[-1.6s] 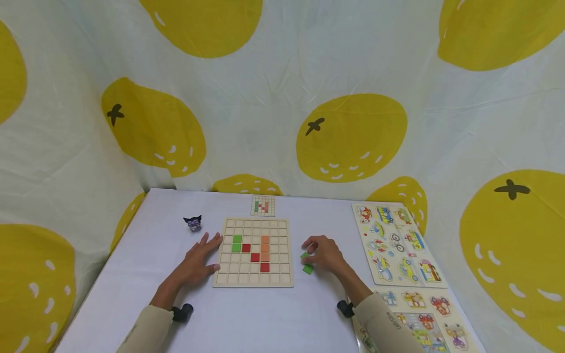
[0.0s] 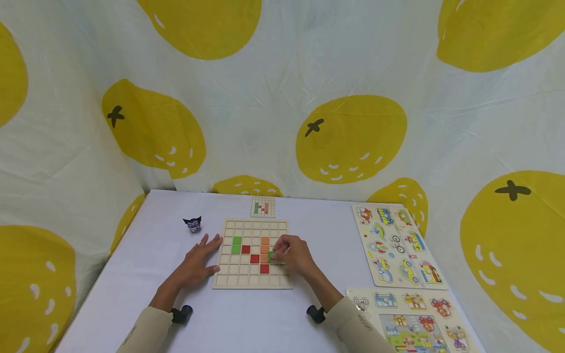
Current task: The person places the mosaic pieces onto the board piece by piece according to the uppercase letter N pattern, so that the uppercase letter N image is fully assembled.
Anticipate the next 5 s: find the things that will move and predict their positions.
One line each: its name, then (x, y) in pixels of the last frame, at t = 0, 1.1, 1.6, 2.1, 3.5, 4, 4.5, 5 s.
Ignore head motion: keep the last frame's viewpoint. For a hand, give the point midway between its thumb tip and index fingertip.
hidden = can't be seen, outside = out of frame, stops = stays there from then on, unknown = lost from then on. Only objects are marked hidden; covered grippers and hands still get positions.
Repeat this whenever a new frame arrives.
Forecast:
green square mosaic tile: (271, 256) (235, 258) stops
green square mosaic tile: (307, 269) (307, 269) (307, 269) (307, 269) (307, 269) (305, 269) (302, 272) (281, 271)
right hand: (278, 255) (242, 257) (240, 259) (251, 257) (313, 269) (310, 271) (307, 270) (288, 269)

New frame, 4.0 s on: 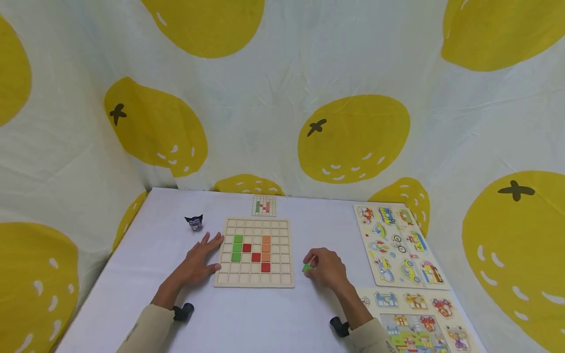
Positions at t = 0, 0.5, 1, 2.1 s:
green square mosaic tile: (306, 268) (303, 271) (283, 270) (236, 265)
right hand: (311, 270) (309, 269) (290, 268) (242, 265)

